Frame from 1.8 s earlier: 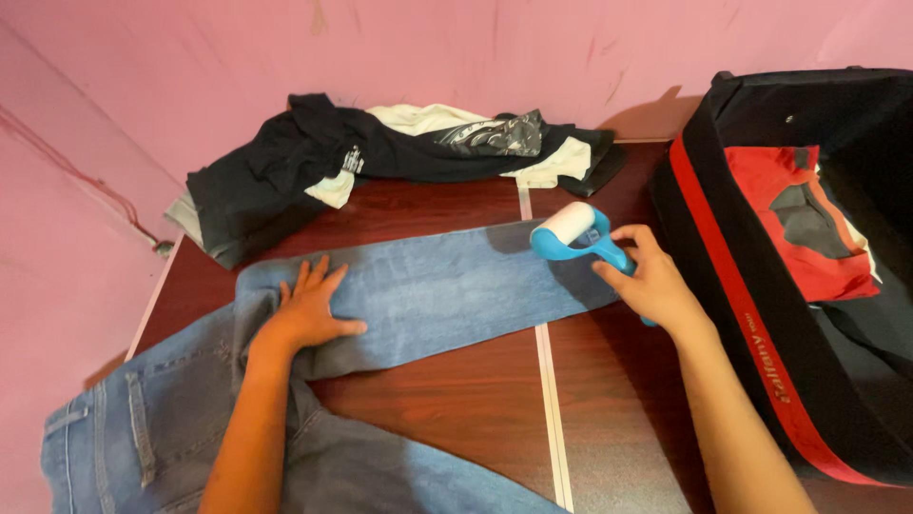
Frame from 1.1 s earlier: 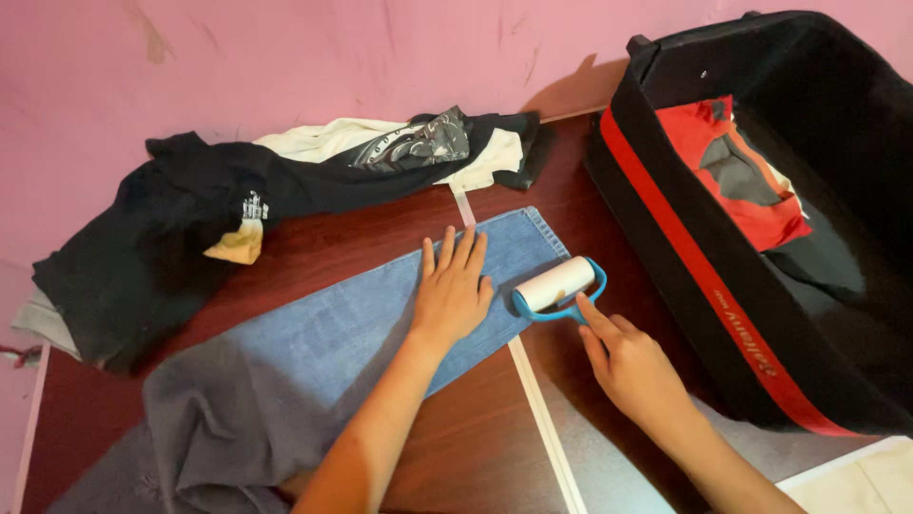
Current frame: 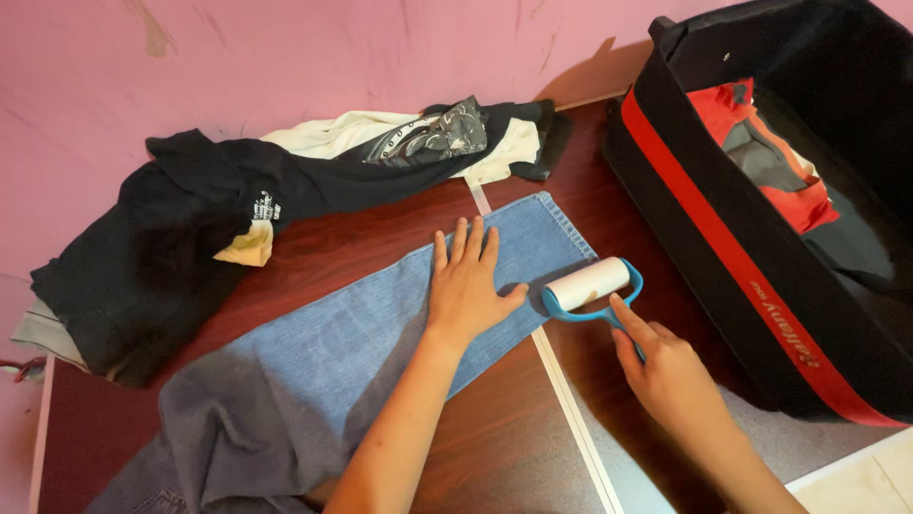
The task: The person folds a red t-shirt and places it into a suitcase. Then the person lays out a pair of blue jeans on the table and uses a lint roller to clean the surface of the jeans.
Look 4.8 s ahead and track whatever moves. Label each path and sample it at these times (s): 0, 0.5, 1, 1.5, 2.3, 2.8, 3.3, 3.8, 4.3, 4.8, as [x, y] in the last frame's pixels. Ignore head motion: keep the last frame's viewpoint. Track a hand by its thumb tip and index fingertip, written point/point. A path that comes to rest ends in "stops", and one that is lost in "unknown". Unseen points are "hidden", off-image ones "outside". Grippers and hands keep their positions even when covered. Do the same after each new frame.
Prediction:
blue lint roller with white roll: [592, 290] [540, 200] [592, 301] [541, 205] [565, 244] [565, 237] [596, 256] [550, 201] [545, 185] [577, 257]
left hand: [521, 289]/[488, 228] [522, 295]/[480, 226] [523, 310]/[483, 231] [523, 306]/[480, 225] [523, 309]/[481, 225] [523, 309]/[480, 226] [524, 309]/[510, 231] [525, 309]/[509, 238] stops
right hand: [615, 335]/[616, 299] [551, 225]/[554, 200] [617, 348]/[617, 309] [555, 234]/[555, 206] [583, 279]/[583, 249] [580, 276]/[582, 245] [610, 303]/[618, 266] [552, 240]/[567, 206] [549, 221]/[560, 187] [588, 301]/[593, 264]

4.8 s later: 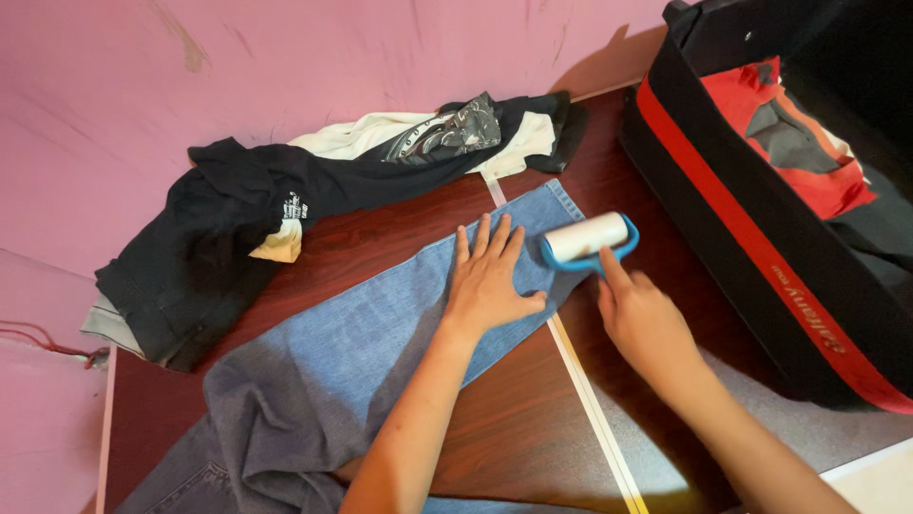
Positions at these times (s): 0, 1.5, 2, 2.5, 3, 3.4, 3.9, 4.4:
blue lint roller with white roll: [589, 243] [561, 286] [537, 259] [552, 277] [545, 272] [595, 313] [550, 219] [590, 321]
left hand: [540, 300]/[517, 226] [505, 341]/[456, 265] [502, 340]/[464, 266] [500, 339]/[463, 265] [497, 339]/[458, 263] [505, 346]/[475, 269] [505, 340]/[476, 266] [502, 346]/[474, 272]
right hand: [602, 286]/[606, 249] [592, 319]/[585, 291] [564, 300]/[558, 266] [584, 322]/[576, 288] [571, 317]/[564, 283] [623, 361]/[619, 322] [562, 247]/[563, 216] [616, 369]/[613, 327]

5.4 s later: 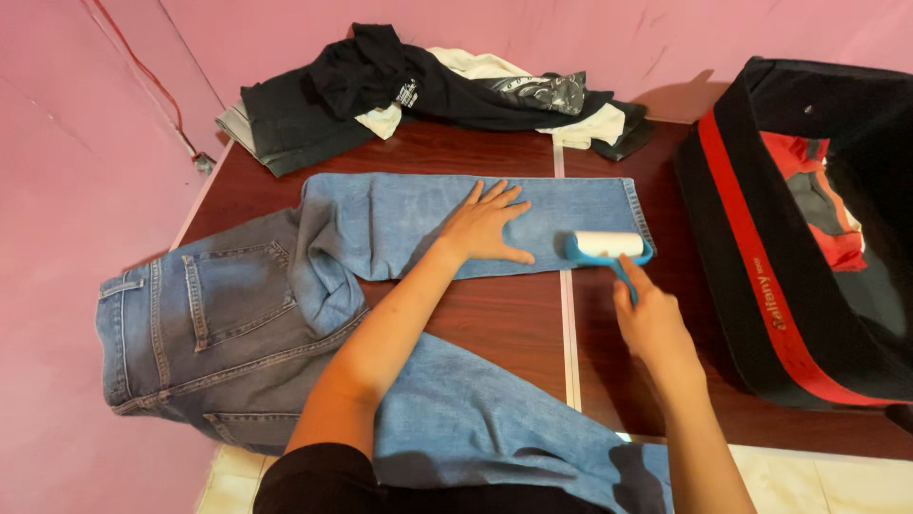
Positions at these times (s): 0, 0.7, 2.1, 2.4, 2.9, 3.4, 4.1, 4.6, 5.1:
blue lint roller with white roll: [609, 248] [592, 181] [565, 244] [565, 243] [547, 178] [592, 278] [622, 275] [579, 213] [593, 282]
left hand: [528, 268]/[526, 204] [528, 265]/[524, 199] [496, 214]/[493, 182] [496, 213]/[494, 181] [497, 212]/[492, 181] [534, 239]/[536, 208] [537, 264]/[528, 221] [517, 262]/[511, 215] [514, 261]/[507, 214]
right hand: [618, 285]/[624, 259] [598, 212]/[602, 190] [573, 284]/[578, 256] [574, 278]/[578, 253] [550, 213]/[555, 182] [614, 322]/[611, 281] [643, 320]/[640, 282] [588, 242]/[589, 220] [603, 336]/[609, 299]

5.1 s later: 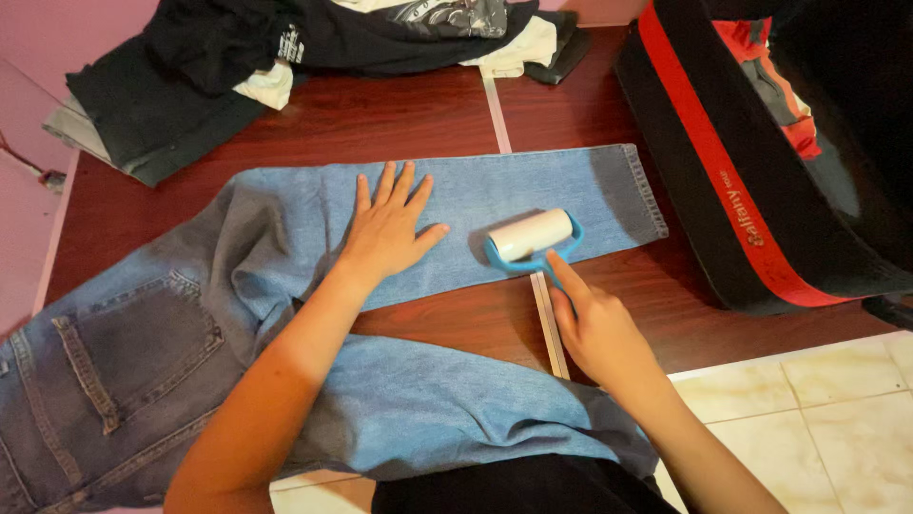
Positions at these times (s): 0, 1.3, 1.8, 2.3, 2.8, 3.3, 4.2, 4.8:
blue lint roller with white roll: [534, 240] [483, 170] [523, 244] [411, 192] [515, 226] [399, 194] [426, 177] [523, 230]
left hand: [445, 229]/[426, 177] [429, 230]/[405, 175] [424, 230]/[405, 177] [362, 203]/[352, 155] [369, 203]/[357, 165] [351, 191]/[346, 135] [363, 197]/[365, 153] [366, 204]/[372, 159]
right hand: [555, 296]/[554, 254] [505, 207]/[500, 174] [569, 278]/[563, 225] [467, 202]/[449, 184] [572, 242]/[551, 220] [454, 201]/[431, 183] [467, 182]/[449, 160] [579, 251]/[561, 227]

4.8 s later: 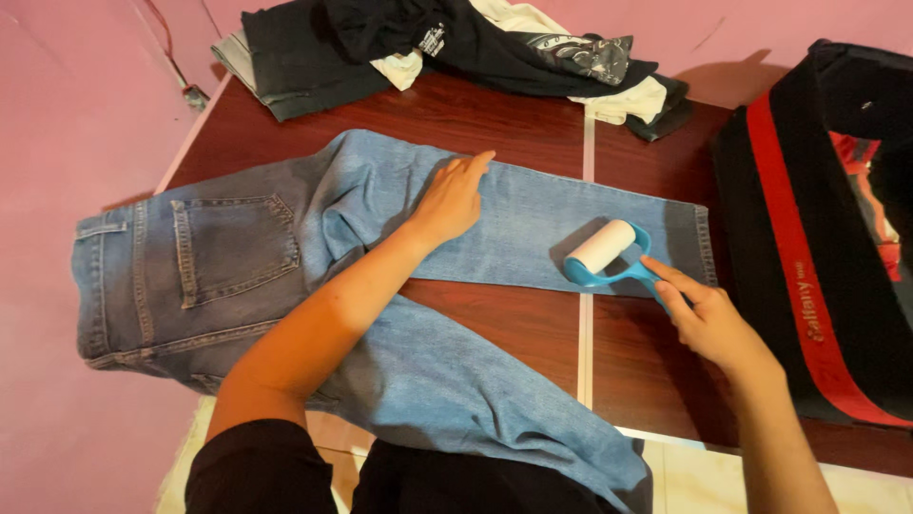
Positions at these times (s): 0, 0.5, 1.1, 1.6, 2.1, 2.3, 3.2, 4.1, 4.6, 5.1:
blue lint roller with white roll: [606, 253] [510, 180] [562, 223] [456, 182] [514, 215] [579, 245] [631, 171] [642, 190] [609, 194] [614, 242]
left hand: [469, 189]/[488, 152] [469, 157]/[465, 124] [448, 174]/[451, 163] [428, 121]/[428, 125] [439, 137]/[433, 146] [455, 169]/[444, 164] [537, 249]/[536, 193] stops
right hand: [657, 286]/[644, 261] [555, 197]/[538, 174] [619, 244]/[600, 222] [511, 192]/[491, 176] [571, 231]/[551, 209] [636, 262]/[618, 239] [633, 199]/[638, 181] [639, 218]/[644, 197] [608, 226]/[614, 205] [615, 290]/[623, 262]

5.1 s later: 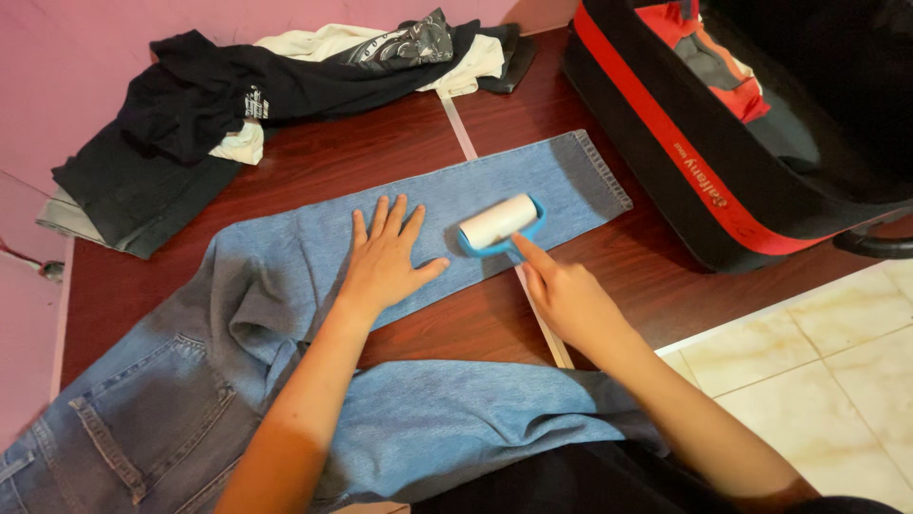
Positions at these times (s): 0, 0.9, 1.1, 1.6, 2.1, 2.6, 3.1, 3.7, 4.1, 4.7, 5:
blue lint roller with white roll: [501, 226] [495, 230] [501, 251] [346, 216] [471, 235] [364, 262] [361, 258] [428, 244] [255, 265] [391, 265] [313, 276]
left hand: [445, 265]/[417, 207] [433, 260]/[400, 207] [370, 252]/[324, 222] [311, 245]/[274, 232] [300, 254]/[269, 231] [262, 285]/[263, 260] [262, 286]/[264, 259] [245, 290]/[239, 251] [225, 290]/[216, 236] [213, 287]/[216, 242] [202, 281]/[204, 236]
right hand: [523, 270]/[518, 239] [533, 269]/[519, 238] [557, 271]/[540, 239] [393, 212]/[374, 195] [532, 236]/[506, 217] [415, 245]/[385, 236] [421, 245]/[393, 234] [487, 231]/[462, 218] [305, 252]/[287, 236] [445, 256]/[416, 239] [369, 262]/[339, 249]

